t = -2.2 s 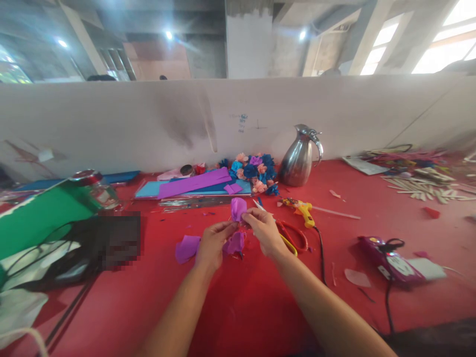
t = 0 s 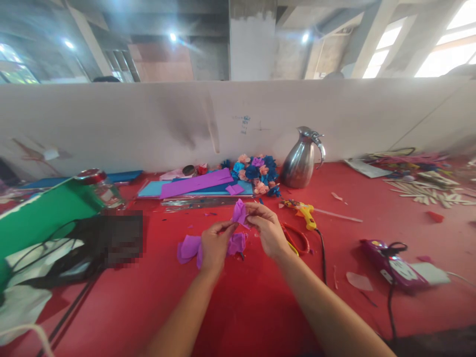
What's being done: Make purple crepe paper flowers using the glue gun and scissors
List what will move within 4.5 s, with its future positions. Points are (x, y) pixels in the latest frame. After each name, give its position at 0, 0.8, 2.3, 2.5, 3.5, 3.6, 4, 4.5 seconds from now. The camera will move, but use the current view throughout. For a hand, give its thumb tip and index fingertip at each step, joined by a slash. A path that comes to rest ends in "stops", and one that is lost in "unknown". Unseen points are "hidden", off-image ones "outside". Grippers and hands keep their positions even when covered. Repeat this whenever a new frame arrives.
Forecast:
right hand: (249, 218)/(243, 207) (242, 216)/(244, 220) (254, 211)/(249, 213) (248, 215)/(245, 212) (239, 218)/(238, 217) (240, 217)/(240, 217) (250, 209)/(247, 211) (253, 205)/(250, 213)

